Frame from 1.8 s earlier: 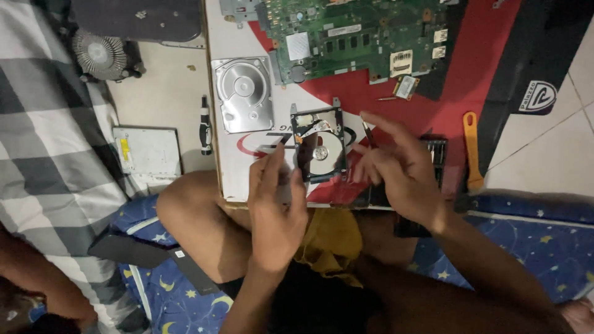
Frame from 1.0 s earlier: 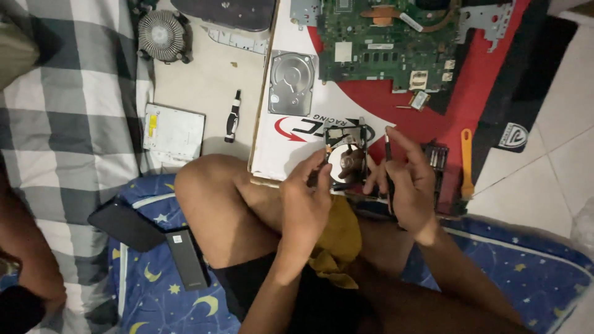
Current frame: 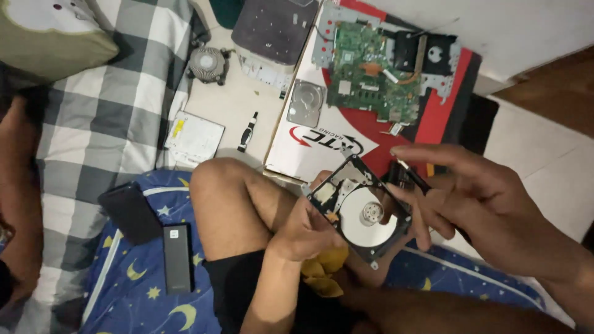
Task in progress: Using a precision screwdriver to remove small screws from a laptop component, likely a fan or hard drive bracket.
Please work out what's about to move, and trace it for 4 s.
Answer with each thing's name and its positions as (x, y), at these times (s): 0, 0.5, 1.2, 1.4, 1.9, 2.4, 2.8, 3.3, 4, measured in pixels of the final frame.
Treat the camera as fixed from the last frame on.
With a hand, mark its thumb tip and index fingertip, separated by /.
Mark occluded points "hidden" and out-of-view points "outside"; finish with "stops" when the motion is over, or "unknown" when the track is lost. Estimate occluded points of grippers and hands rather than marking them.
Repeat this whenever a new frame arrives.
open hard drive with exposed platter: (358, 210) (344, 235) (332, 237) (331, 236) (330, 239) (332, 240) (332, 240) (335, 238) (341, 219)
black precision screwdriver: (434, 199) (436, 224) (410, 237) (409, 235) (411, 237) (415, 237) (417, 237) (417, 235) (426, 238)
left hand: (345, 240)/(349, 170) (344, 244)/(343, 200) (340, 243)/(333, 220) (337, 242)/(328, 206) (334, 251)/(333, 228) (335, 255)/(335, 222) (334, 253)/(335, 222) (336, 253)/(335, 236) (337, 234)/(331, 191)
right hand: (426, 189)/(390, 152) (422, 199)/(381, 165) (403, 231)/(365, 190) (401, 229)/(365, 187) (405, 227)/(366, 190) (410, 230)/(373, 193) (412, 233)/(372, 192) (411, 230)/(374, 193) (423, 240)/(382, 206)

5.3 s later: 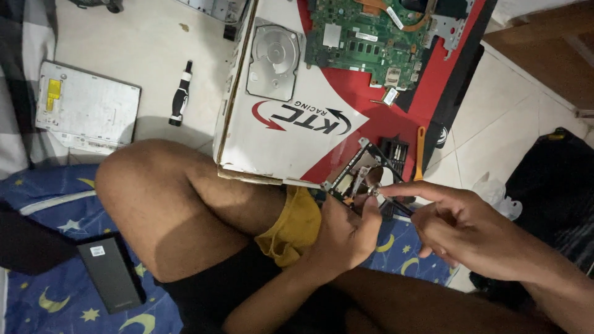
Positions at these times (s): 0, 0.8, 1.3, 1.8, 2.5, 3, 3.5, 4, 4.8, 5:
black precision screwdriver: (420, 219) (417, 221) (417, 222) (417, 222) (416, 223) (416, 221) (416, 222) (415, 221) (416, 213) (409, 210)
left hand: (375, 199)/(369, 173) (372, 202)/(375, 192) (375, 203)/(372, 167) (374, 205)/(360, 170) (374, 205)/(358, 172) (374, 204)/(366, 171) (376, 202)/(372, 168) (375, 204)/(364, 167) stops
right hand: (424, 220)/(372, 193) (415, 218)/(369, 197) (421, 228)/(370, 199) (421, 222)/(369, 196) (414, 219)/(369, 197) (421, 225)/(371, 196) (419, 226)/(372, 200) (416, 222)/(374, 200) (418, 215)/(398, 197) (415, 218)/(399, 205)

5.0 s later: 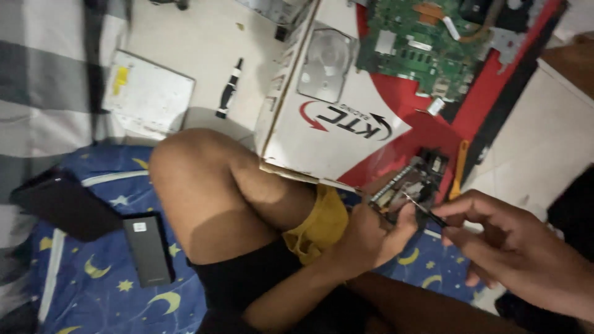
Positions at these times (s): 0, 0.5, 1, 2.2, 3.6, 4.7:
open hard drive with exposed platter: (405, 191) (405, 194) (405, 196) (406, 197) (407, 201) (409, 216)
black precision screwdriver: (445, 225) (449, 230) (449, 232) (457, 236) (472, 227) (434, 238)
left hand: (411, 210)/(401, 175) (414, 207)/(411, 184) (414, 216)/(400, 177) (418, 216)/(399, 231) (416, 224)/(410, 215) (416, 245)/(415, 202)
right hand: (452, 233)/(435, 219) (451, 236)/(431, 224) (447, 237)/(428, 224) (449, 237)/(431, 223) (430, 232)/(426, 212) (430, 252)/(417, 229)

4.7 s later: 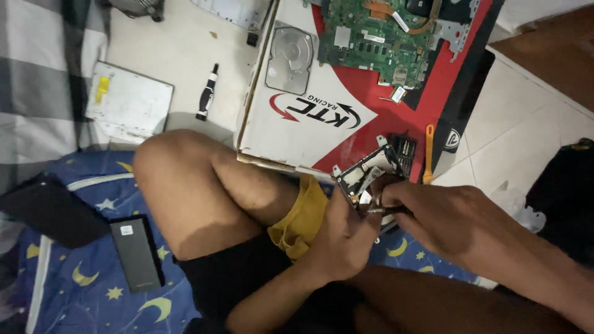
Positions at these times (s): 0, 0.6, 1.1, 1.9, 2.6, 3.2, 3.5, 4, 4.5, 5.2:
open hard drive with exposed platter: (372, 184) (340, 169) (352, 123) (354, 117) (355, 113) (353, 109) (352, 108) (340, 117) (347, 112) (345, 112)
black precision screwdriver: (404, 210) (473, 153) (390, 137) (380, 138) (395, 139) hidden hidden hidden hidden hidden
left hand: (379, 209)/(377, 171) (313, 178)/(299, 146) (348, 113)/(325, 89) (369, 150)/(340, 91) (343, 152)/(344, 116) (343, 144)/(338, 112) (343, 144)/(338, 110) (337, 145)/(339, 125) stops
right hand: (402, 223)/(387, 203) (456, 162)/(432, 161) (379, 131)/(367, 135) (373, 138)/(366, 139) (376, 138)/(371, 134) (351, 179)/(354, 150) (346, 177)/(347, 150) (354, 169)/(351, 171) (349, 169)/(357, 150) (355, 159)/(354, 147)

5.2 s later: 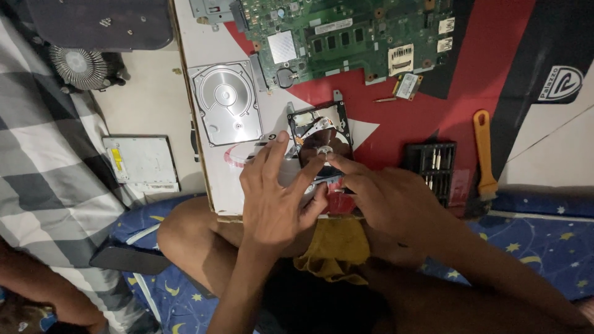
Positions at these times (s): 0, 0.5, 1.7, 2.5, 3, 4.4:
black precision screwdriver: hidden (364, 210) (367, 237) (381, 225) (391, 271) (354, 158)
left hand: (323, 183)/(319, 158) (342, 235)/(326, 220) (293, 219)/(302, 218) (322, 225)/(325, 221) (335, 272)/(327, 270) (325, 181)/(317, 159)
right hand: (352, 194)/(346, 181) (346, 227)/(351, 237) (359, 245)/(327, 219) (379, 233)/(360, 219) (398, 284)/(390, 272) (333, 184)/(333, 178)

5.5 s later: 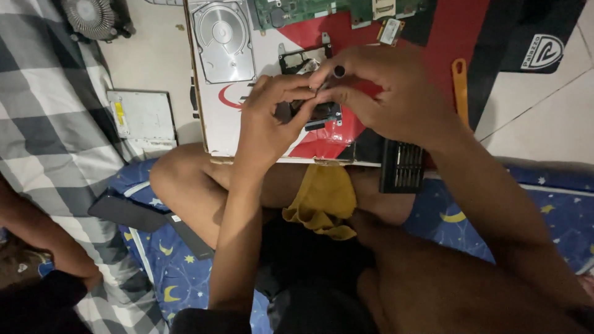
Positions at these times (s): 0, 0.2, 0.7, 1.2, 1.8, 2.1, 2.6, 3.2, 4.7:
black precision screwdriver: (329, 81) (331, 84) (334, 87) (332, 87) (328, 90) (328, 91) (335, 84) (337, 85) (378, 85)
left hand: (317, 100)/(313, 83) (316, 103)/(313, 86) (314, 101)/(312, 88) (317, 101)/(312, 89) (309, 101)/(311, 88) (308, 103)/(310, 87) (308, 100)/(308, 86) (307, 102)/(308, 86) (306, 113)/(311, 90)
right hand: (323, 87)/(314, 79) (322, 88)/(315, 81) (326, 88)/(319, 84) (328, 86)/(319, 83) (321, 93)/(314, 87) (322, 89)/(315, 89) (325, 86)/(320, 81) (325, 90)/(321, 82) (368, 81)/(386, 77)

